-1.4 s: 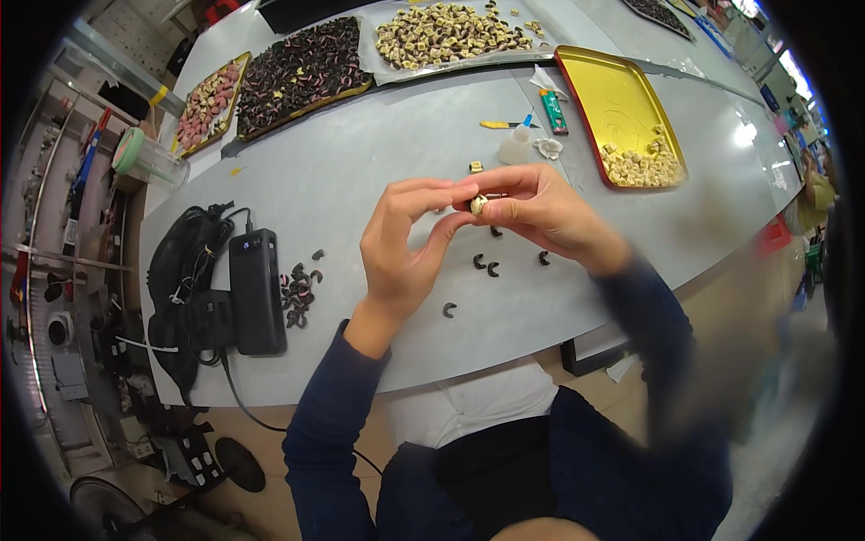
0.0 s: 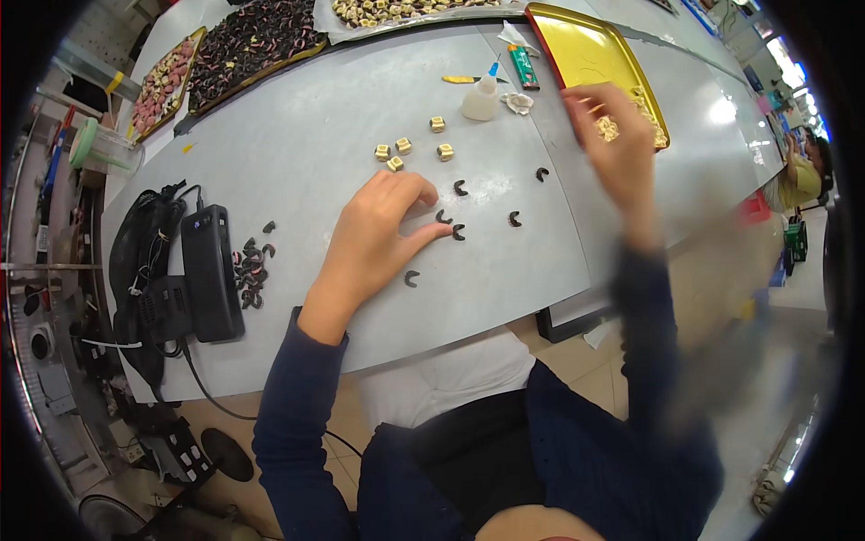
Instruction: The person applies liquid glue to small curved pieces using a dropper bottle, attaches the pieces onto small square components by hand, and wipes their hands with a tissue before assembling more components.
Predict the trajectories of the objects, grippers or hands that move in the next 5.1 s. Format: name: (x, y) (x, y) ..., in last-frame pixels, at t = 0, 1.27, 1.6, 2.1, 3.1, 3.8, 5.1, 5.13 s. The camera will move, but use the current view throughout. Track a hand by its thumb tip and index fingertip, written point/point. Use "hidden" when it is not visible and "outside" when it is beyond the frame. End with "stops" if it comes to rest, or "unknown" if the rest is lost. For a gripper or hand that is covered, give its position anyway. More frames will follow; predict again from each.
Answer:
cream square component: hidden (475, 184) (472, 199) (482, 207) (508, 130) (502, 136) stops
black curved piece: (442, 216) (447, 198) (458, 205) (479, 206) (505, 130) hidden hidden hidden
black curved piece: (411, 279) (411, 279) (411, 279) (411, 279) (411, 279) (419, 255) (420, 212) (421, 213)
left hand: (441, 229)/(428, 203) (447, 218)/(398, 196) (457, 223)/(406, 207) (469, 227)/(445, 207) (405, 290)/(404, 241) (418, 262)/(409, 242) (432, 221)/(384, 230) (433, 223)/(385, 232)
right hand: (568, 110)/(565, 98) (486, 189)/(470, 170) (484, 202)/(471, 189) (485, 220)/(474, 177) (512, 141)/(508, 125) (581, 111)/(577, 97) (444, 204)/(427, 189) (444, 205)/(428, 192)

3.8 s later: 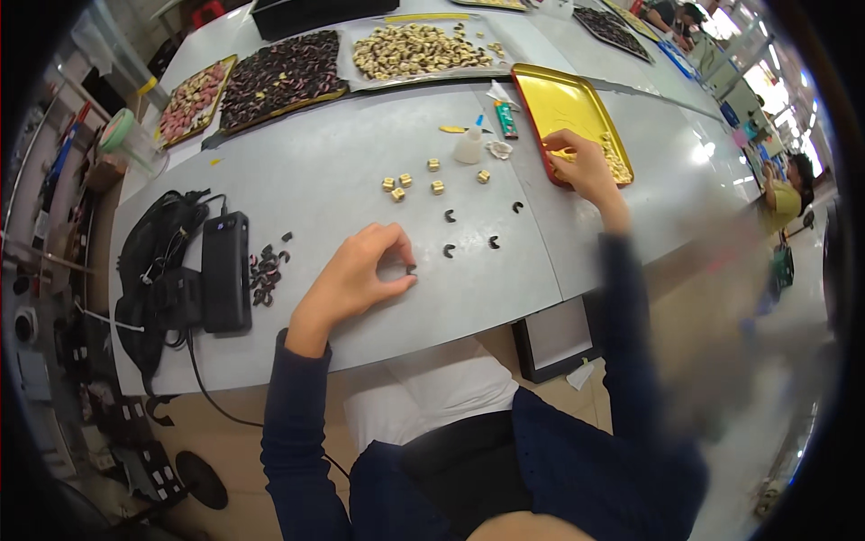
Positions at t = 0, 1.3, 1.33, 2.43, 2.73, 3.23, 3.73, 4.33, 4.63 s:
cream square component: hidden (426, 224) (426, 225) (449, 184) stops
cream square component: hidden hidden hidden hidden hidden (561, 149) (457, 201) (452, 208) (450, 223)
black curved piece: (409, 270) (413, 227) (415, 228) hidden hidden hidden hidden hidden hidden
black curved piece: (449, 250) (449, 250) (449, 250) (449, 250) (442, 245) (442, 238) (428, 228) stops
left hand: (408, 279)/(402, 260) (422, 238)/(385, 239) (423, 239)/(386, 240) (439, 261)/(442, 232) (439, 257)/(439, 232) (443, 249)/(437, 224) (437, 240)/(411, 218) stops
right hand: (549, 155)/(546, 143) (432, 222)/(419, 214) (432, 224)/(419, 215) (538, 161)/(535, 147) (557, 160)/(553, 151) (563, 154)/(562, 143) (471, 205)/(458, 192) (463, 212)/(449, 199) (458, 227)/(446, 210)

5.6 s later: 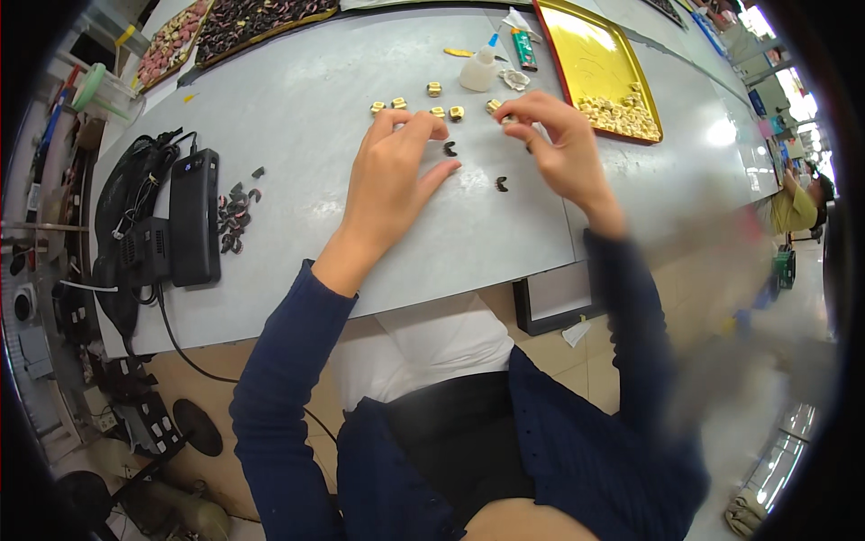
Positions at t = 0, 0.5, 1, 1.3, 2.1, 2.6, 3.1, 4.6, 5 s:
cream square component: (510, 122) (486, 134) stops
cream square component: hidden hidden hidden (553, 124) (482, 153) (489, 163) (508, 114) hidden hidden
black curved piece: (449, 149) (447, 148) (449, 147) (475, 161) (466, 155) (478, 164) hidden hidden hidden
black curved piece: (501, 184) (501, 184) (501, 184) (501, 184) (501, 184) (501, 184) (501, 184) (510, 172) (505, 167)
left hand: (448, 163)/(441, 135) (445, 159)/(438, 134) (444, 158)/(432, 131) (461, 173)/(448, 147) (469, 170)/(444, 148) (473, 175)/(455, 154) (483, 198)/(478, 179) (503, 186)/(477, 150) (505, 182)/(466, 149)
right hand: (509, 131)/(499, 112) (576, 106)/(573, 92) (584, 97)/(585, 91) (555, 129)/(544, 109) (497, 157)/(481, 142) (495, 163)/(475, 153) (509, 128)/(496, 107) (535, 181)/(543, 162) (520, 183)/(530, 169)

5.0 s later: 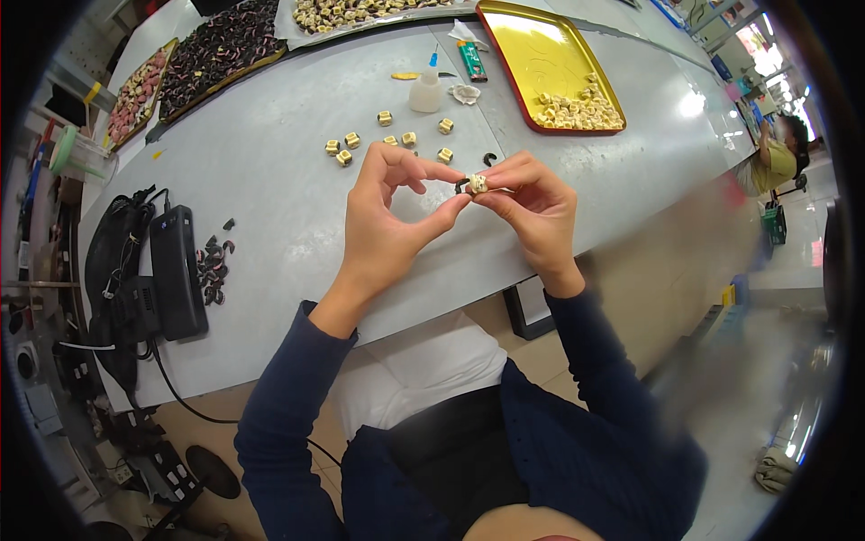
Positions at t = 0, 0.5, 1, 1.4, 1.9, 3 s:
cream square component: (477, 184) (474, 197) (524, 117) (494, 132) (494, 132) hidden
black curved piece: (461, 187) (465, 198) (517, 116) hidden hidden hidden
black curved piece: (489, 158) (489, 158) (489, 158) (486, 159) (481, 144) (504, 147)
left hand: (463, 201)/(419, 176) (460, 207)/(422, 188) (480, 175)/(482, 153) (484, 172)/(484, 151) (483, 156)/(471, 136) (492, 158)/(491, 136)
right hand: (480, 200)/(487, 184) (485, 195)/(471, 183) (523, 119)/(512, 105) (529, 106)/(522, 90) (535, 98)/(541, 91) (516, 149)/(496, 131)

